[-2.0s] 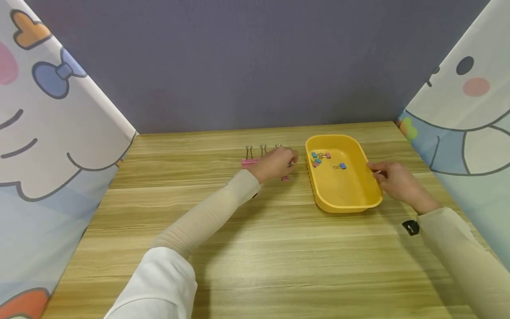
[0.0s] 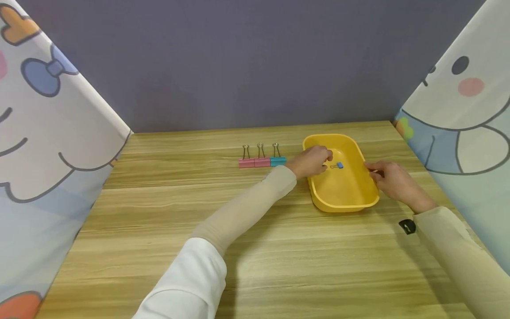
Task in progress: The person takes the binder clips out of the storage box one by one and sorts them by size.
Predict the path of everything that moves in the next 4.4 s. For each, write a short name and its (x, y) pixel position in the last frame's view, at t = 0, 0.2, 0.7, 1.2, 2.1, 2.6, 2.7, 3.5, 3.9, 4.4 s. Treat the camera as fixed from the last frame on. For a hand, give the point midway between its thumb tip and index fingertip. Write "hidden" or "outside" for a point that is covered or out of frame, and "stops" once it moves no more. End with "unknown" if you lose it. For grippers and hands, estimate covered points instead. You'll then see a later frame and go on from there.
left hand: (332, 164) (328, 161) (326, 159) (326, 160) (326, 159) (333, 159) (334, 158) (310, 157) (294, 164) (277, 171)

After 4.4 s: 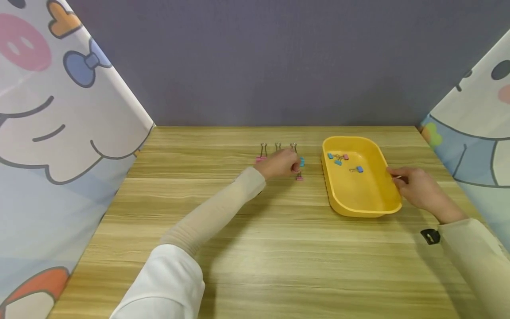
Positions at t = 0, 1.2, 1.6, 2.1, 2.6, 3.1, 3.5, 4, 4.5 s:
left hand: (296, 171) (298, 173) (321, 167) (344, 167) (350, 167) (348, 162) (348, 161) (347, 164) (347, 159)

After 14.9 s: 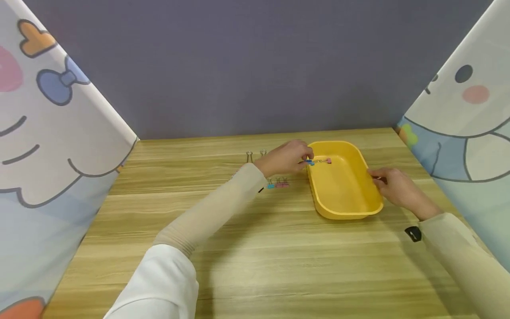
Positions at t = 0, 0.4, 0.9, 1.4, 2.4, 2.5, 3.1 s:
small blue binder clip: (310, 163) (276, 168) (261, 178) (264, 185) (264, 187) (264, 187) hidden
left hand: (311, 164) (279, 172) (261, 182) (262, 190) (289, 171) (294, 169) (322, 164)

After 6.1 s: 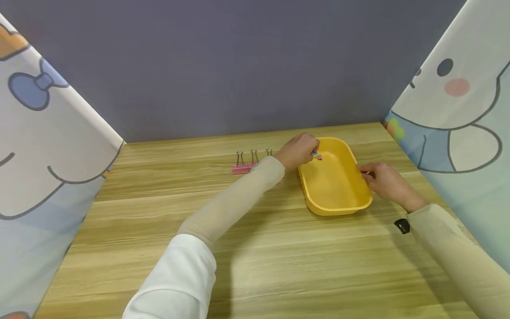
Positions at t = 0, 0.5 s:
small teal binder clip: (315, 154) (290, 153)
left hand: (316, 155) (290, 153)

